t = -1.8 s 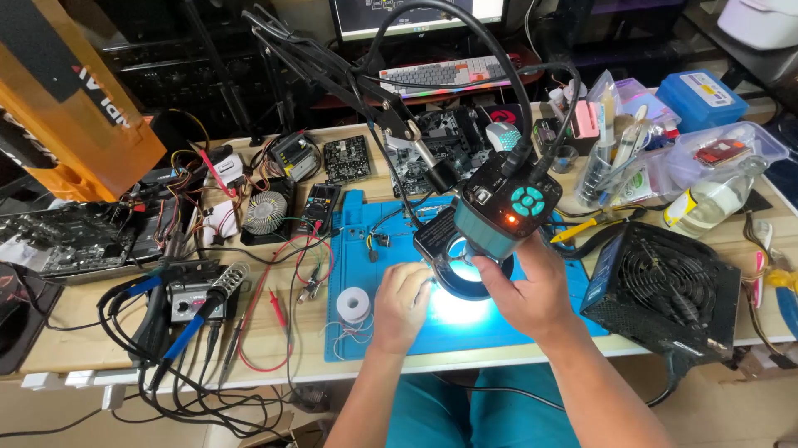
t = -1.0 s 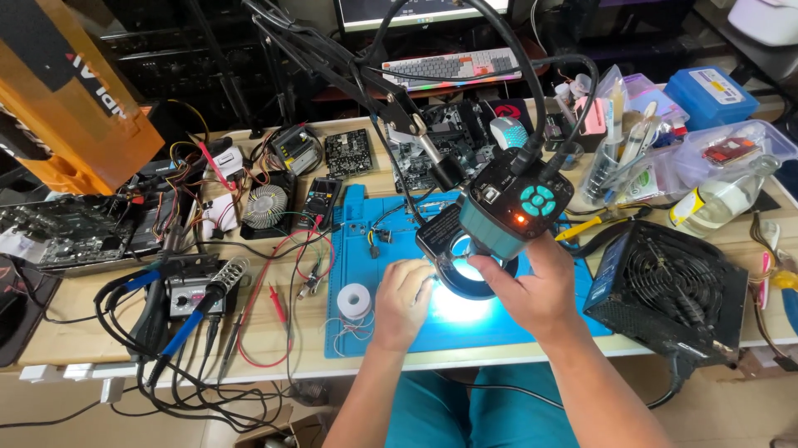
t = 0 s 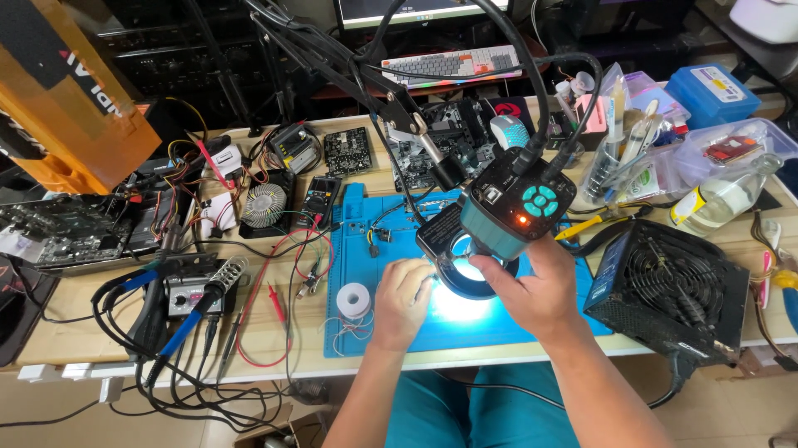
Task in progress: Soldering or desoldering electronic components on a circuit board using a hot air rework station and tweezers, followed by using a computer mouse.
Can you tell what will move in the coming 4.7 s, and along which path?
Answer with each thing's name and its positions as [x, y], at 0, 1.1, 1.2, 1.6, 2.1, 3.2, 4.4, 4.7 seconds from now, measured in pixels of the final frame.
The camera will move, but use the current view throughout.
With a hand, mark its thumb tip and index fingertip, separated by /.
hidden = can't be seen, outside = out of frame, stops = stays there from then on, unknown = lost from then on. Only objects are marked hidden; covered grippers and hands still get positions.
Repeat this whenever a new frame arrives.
right hand: [479, 255]/[492, 227] [478, 255]/[495, 225] [478, 254]/[494, 224] [476, 254]/[493, 225] [479, 257]/[492, 228] [477, 257]/[491, 228] [540, 247]/[552, 230] [496, 256]/[498, 254]

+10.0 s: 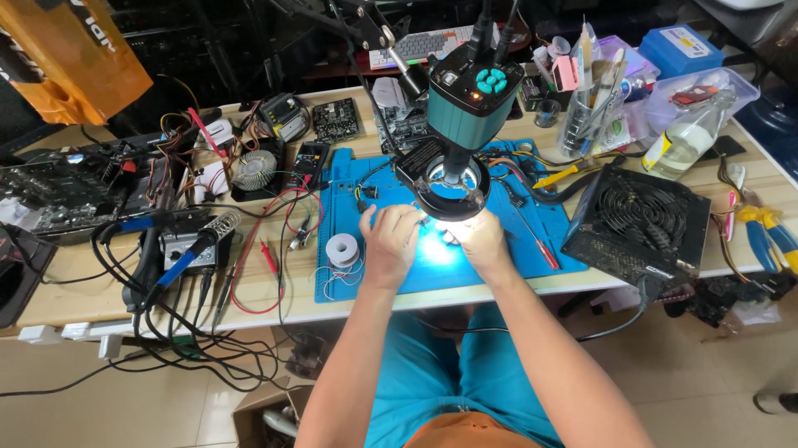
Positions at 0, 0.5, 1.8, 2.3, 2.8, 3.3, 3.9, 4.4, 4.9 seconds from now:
right hand: [441, 218]/[445, 226] [438, 212]/[437, 222] [438, 215]/[437, 226] [441, 217]/[435, 226] [441, 220]/[436, 226] [492, 174]/[501, 154] [443, 171]/[457, 144] stops

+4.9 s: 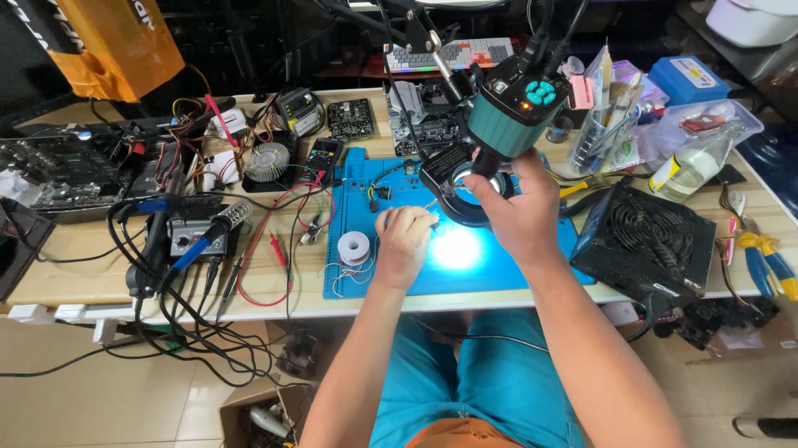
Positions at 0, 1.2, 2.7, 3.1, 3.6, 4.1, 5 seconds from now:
left hand: [425, 224]/[435, 219] [426, 226]/[436, 230] [421, 231]/[431, 239] stops

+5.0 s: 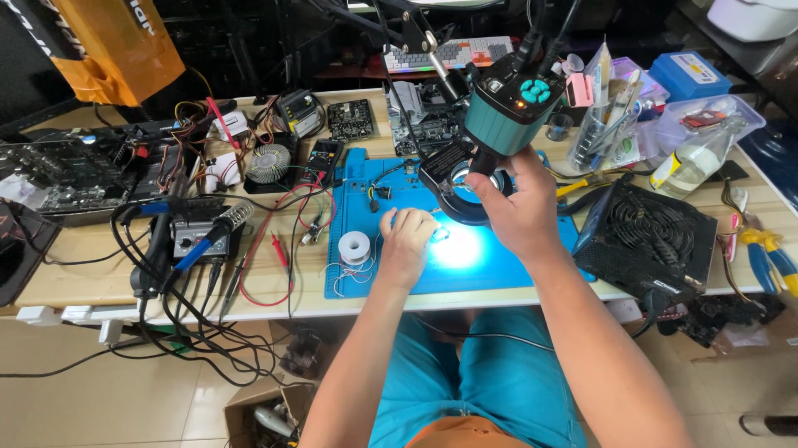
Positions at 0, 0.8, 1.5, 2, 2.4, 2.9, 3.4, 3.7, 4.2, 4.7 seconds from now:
left hand: [423, 229]/[434, 235] [426, 229]/[433, 236] [425, 229]/[433, 235] [426, 228]/[434, 234] [425, 225]/[436, 229] [424, 224]/[436, 222] stops

